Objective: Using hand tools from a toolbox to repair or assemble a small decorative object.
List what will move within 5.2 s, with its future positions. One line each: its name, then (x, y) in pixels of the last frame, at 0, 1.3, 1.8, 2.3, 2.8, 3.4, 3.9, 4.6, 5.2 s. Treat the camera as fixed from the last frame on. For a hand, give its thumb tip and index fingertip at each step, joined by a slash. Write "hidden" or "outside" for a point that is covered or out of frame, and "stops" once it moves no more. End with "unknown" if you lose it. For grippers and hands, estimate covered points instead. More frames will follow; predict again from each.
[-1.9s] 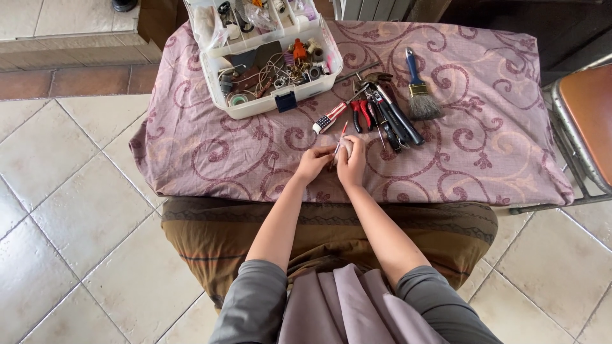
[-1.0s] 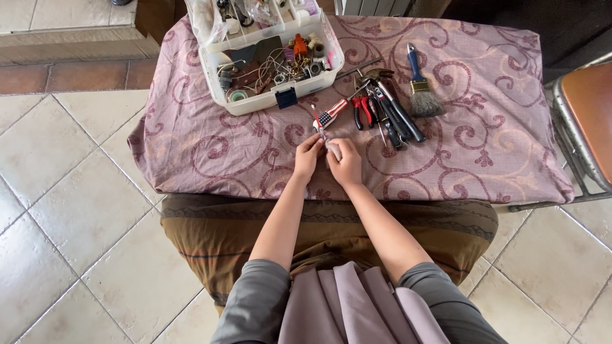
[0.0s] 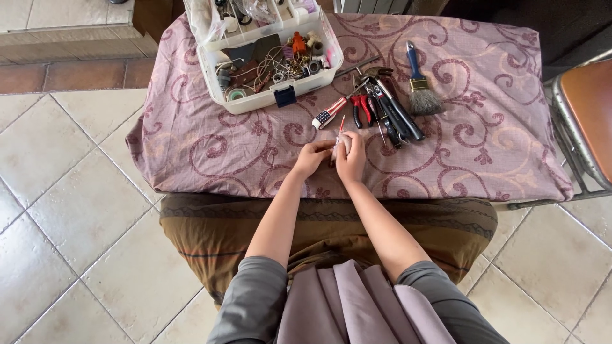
small tester screwdriver with clear handle and red shaft: (338, 141) (327, 134) (338, 150) (324, 135) (321, 133) (326, 136) (328, 138) (321, 133) (333, 144)
small pale wiping cloth: (345, 144) (335, 149) (347, 142) (333, 150) (331, 151) (335, 149) (338, 149) (332, 152) (341, 144)
left hand: (331, 150)/(336, 142) (324, 140)/(327, 133) (333, 150)/(336, 147) (323, 141)/(325, 134) (320, 139)/(322, 131) (324, 140)/(325, 134) (325, 143)/(328, 136) (318, 138)/(321, 131) (329, 144)/(331, 141)
right hand: (341, 141)/(345, 132) (331, 147)/(333, 139) (347, 138)/(353, 130) (329, 149)/(330, 141) (326, 151)/(328, 145) (330, 148)/(334, 142) (332, 146)/(336, 139) (328, 151)/(330, 143) (338, 143)/(341, 134)

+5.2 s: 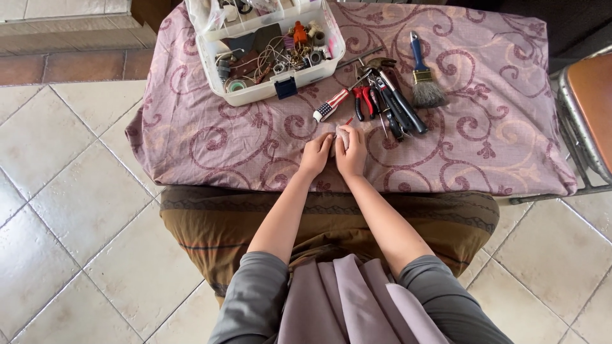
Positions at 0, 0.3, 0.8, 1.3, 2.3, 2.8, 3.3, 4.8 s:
left hand: (330, 137)/(332, 133) (328, 141)/(328, 134) (317, 151)/(319, 133) (318, 150)/(323, 131) (318, 150)/(324, 131) (324, 150)/(327, 134) (328, 141)/(331, 135) (327, 141)/(328, 134)
right hand: (340, 136)/(343, 126) (346, 127)/(349, 119) (341, 136)/(343, 126) (335, 142)/(335, 130) (339, 140)/(341, 129) (332, 148)/(333, 135) (336, 140)/(337, 139) (333, 144)/(338, 140)

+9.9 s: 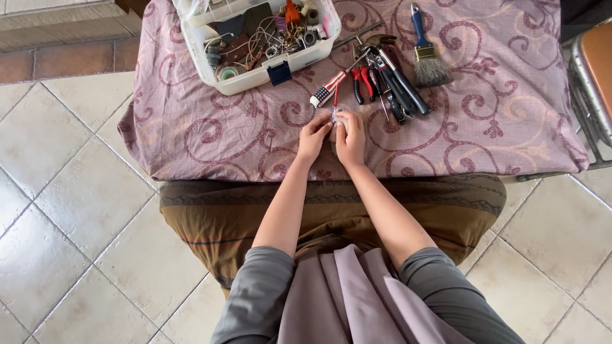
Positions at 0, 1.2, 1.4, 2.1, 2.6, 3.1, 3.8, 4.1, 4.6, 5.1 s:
right hand: (341, 122)/(340, 113) (335, 124)/(338, 115) (332, 132)/(332, 125) (332, 131)/(330, 123) (334, 132)/(333, 124) (332, 131)/(331, 124) (333, 130)/(333, 123) (345, 118)/(348, 109) (340, 121)/(343, 115) (335, 127)/(336, 121)

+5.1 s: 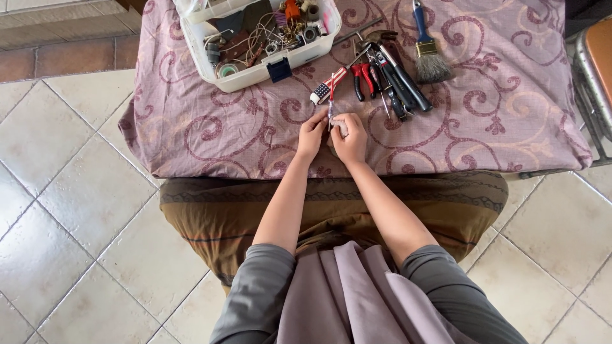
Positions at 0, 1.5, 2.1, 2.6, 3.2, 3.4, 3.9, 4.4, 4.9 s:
left hand: (326, 117)/(328, 107) (332, 120)/(334, 112) (331, 121)/(332, 112) (332, 122)/(335, 113) (332, 123)/(334, 114) (324, 117)/(325, 108) (326, 116)/(330, 110) (328, 120)/(327, 114) (319, 129)/(318, 113)
right hand: (336, 125)/(336, 119) (341, 118)/(342, 111) (340, 120)/(340, 111) (341, 119)/(341, 108) (340, 119)/(342, 109) (335, 125)/(333, 119) (333, 122)/(331, 115) (344, 111)/(344, 105) (336, 122)/(334, 109)

